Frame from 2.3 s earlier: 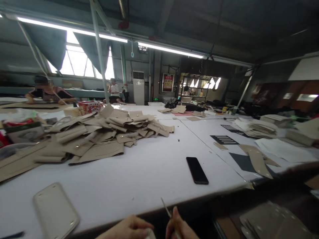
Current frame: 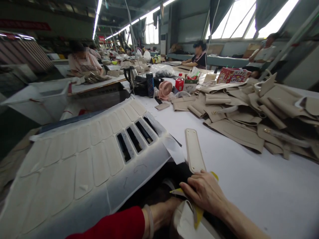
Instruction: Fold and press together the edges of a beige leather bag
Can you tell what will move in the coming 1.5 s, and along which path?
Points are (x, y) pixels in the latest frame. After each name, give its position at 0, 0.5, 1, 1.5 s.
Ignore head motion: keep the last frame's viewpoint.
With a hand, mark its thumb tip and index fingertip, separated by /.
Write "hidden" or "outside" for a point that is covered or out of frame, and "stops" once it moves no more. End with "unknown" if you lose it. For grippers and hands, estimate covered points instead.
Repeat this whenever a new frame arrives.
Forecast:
beige leather bag: (189, 224) (191, 226) (191, 225) (196, 229)
right hand: (181, 184)/(193, 194) (179, 191)/(190, 195) (178, 191)/(188, 194) (181, 192)/(190, 198)

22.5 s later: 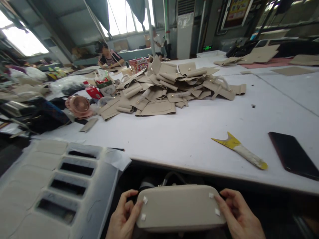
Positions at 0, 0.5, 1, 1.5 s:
beige oval base panel with four studs: (179, 206) (182, 212) (175, 212) (175, 209)
beige leather bag: (179, 230) (175, 234) (164, 237) hidden
left hand: (141, 200)/(138, 196) (140, 212)/(151, 198) (144, 230)/(150, 203) (162, 214)/(163, 191)

